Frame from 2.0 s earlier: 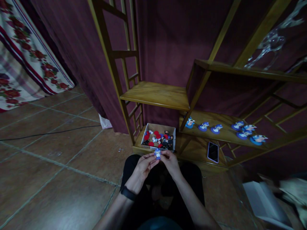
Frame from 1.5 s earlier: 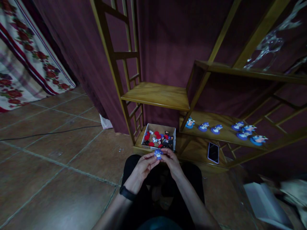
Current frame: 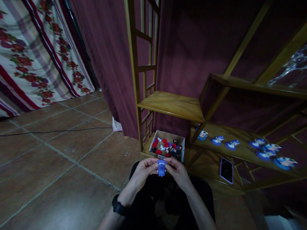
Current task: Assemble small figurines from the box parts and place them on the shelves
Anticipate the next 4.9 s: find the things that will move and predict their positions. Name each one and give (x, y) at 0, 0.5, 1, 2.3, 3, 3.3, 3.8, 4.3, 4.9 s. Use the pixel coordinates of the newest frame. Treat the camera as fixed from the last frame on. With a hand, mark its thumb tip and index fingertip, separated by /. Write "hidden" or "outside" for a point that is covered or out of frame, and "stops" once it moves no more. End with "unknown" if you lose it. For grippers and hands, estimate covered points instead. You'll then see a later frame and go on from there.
purple and white figurine: (162, 167) (156, 163) (155, 157) (158, 157) (159, 156) (160, 156) (161, 155) (161, 156) (163, 157)
left hand: (159, 165)/(161, 162) (154, 162)/(155, 161) (151, 158)/(151, 158) (156, 162)/(156, 158) (158, 160)/(158, 157) (159, 162)/(159, 157) (159, 161)/(158, 156) (161, 163)/(156, 154) (163, 165)/(158, 156)
right hand: (166, 166)/(163, 163) (160, 160)/(158, 159) (155, 162)/(155, 153) (161, 162)/(161, 158) (164, 160)/(163, 155) (164, 159)/(163, 154) (165, 158)/(163, 156) (164, 158)/(163, 150) (163, 159)/(162, 153)

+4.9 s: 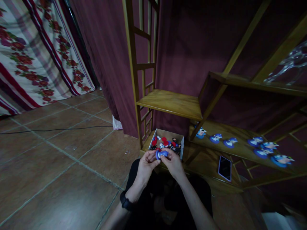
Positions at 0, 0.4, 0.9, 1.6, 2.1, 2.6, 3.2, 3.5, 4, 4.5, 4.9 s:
purple and white figurine: (162, 154) (162, 154) (158, 156) (155, 162) (155, 162) (152, 156) (155, 149) (156, 149) (157, 147) (158, 148) (161, 151)
left hand: (161, 162)/(156, 153) (160, 161)/(157, 152) (156, 162)/(151, 152) (152, 170)/(148, 158) (153, 170)/(149, 158) (151, 163)/(147, 153) (152, 156)/(149, 147) (154, 156)/(148, 147) (154, 152)/(154, 149) (155, 153)/(157, 150) (158, 153)/(159, 151)
right hand: (161, 156)/(161, 150) (161, 156)/(161, 149) (158, 158)/(158, 149) (157, 165)/(156, 155) (156, 164)/(155, 155) (158, 153)/(154, 150) (167, 150)/(163, 156) (167, 151)/(164, 151) (169, 150)/(165, 154) (168, 150)/(165, 146) (166, 153)/(164, 147)

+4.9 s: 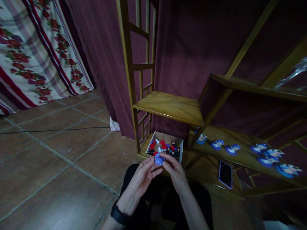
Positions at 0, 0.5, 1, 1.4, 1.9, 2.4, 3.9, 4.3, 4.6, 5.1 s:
purple and white figurine: (159, 160) (163, 164) (164, 164) (164, 162) (164, 161) (165, 160) (163, 160) (164, 162) (162, 160) (159, 160)
left hand: (155, 162)/(157, 159) (160, 165)/(162, 161) (163, 164)/(165, 165) (163, 163)/(164, 162) (164, 164)/(164, 164) (165, 165)/(164, 163) (163, 165)/(162, 163) (162, 163)/(162, 161) (158, 162)/(159, 160) (154, 163)/(154, 160)
right hand: (164, 163)/(161, 156) (169, 163)/(166, 156) (168, 164)/(168, 160) (169, 164)/(167, 158) (168, 164)/(167, 158) (168, 164)/(168, 159) (165, 164)/(164, 158) (163, 164)/(163, 157) (161, 162)/(161, 156) (159, 164)/(158, 156)

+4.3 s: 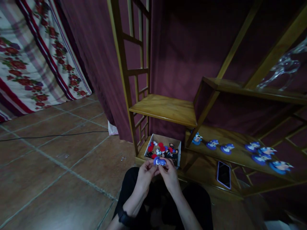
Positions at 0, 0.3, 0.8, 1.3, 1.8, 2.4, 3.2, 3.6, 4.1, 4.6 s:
purple and white figurine: (160, 162) (158, 160) (156, 161) (155, 160) (153, 159) (149, 161) (156, 164) (157, 165) (159, 164) (160, 165)
left hand: (159, 164)/(158, 161) (154, 162)/(156, 161) (150, 163)/(151, 161) (150, 164)/(150, 161) (147, 161)/(147, 160) (146, 161)/(147, 161) (153, 164)/(153, 164) (155, 165)/(153, 166) (154, 169)/(156, 166) (155, 170)/(156, 166)
right hand: (160, 165)/(160, 158) (157, 163)/(158, 157) (155, 165)/(155, 157) (156, 162)/(154, 157) (153, 166)/(152, 155) (161, 159)/(157, 157) (157, 167)/(155, 159) (158, 168)/(156, 160) (158, 168)/(159, 160) (159, 169)/(160, 160)

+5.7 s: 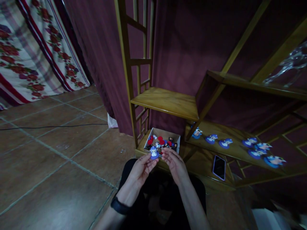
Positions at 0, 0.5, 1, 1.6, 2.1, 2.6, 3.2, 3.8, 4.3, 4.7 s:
purple and white figurine: (154, 153) (168, 154) (178, 159) (184, 162) (190, 164) (229, 143) (181, 160) (170, 167) (168, 176) (169, 180)
left hand: (151, 155)/(152, 155) (166, 159)/(166, 157) (179, 164)/(176, 162) (180, 167)/(178, 163) (185, 170)/(183, 165) (177, 171)/(177, 164) (176, 164)/(176, 160) (168, 172)/(168, 167) (165, 182)/(165, 173) (169, 189)/(167, 174)
right hand: (171, 152)/(166, 149) (170, 158)/(169, 149) (180, 162)/(177, 153) (187, 166)/(184, 157) (195, 168)/(191, 158) (228, 144)/(226, 137) (181, 166)/(181, 153) (183, 171)/(187, 154) (169, 189)/(170, 174) (170, 190)/(171, 177)

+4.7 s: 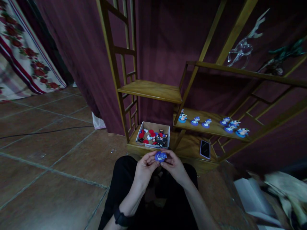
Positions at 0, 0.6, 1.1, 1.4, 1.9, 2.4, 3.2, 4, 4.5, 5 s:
purple and white figurine: (161, 157) (160, 158) (161, 157) (160, 156) (160, 152) (160, 153) (161, 152) (166, 152) stops
left hand: (161, 162)/(158, 152) (159, 159)/(156, 150) (158, 157)/(159, 152) (157, 157)/(158, 153) (157, 157)/(158, 152) (158, 157)/(158, 152) (159, 155)/(159, 152) (166, 156)/(161, 149) stops
right hand: (161, 164)/(162, 154) (161, 161)/(161, 155) (164, 159)/(163, 155) (163, 159)/(163, 156) (164, 160)/(163, 154) (165, 159)/(163, 154) (165, 157)/(163, 152) (168, 154)/(167, 146) (169, 152)/(168, 146) (172, 152)/(169, 146)

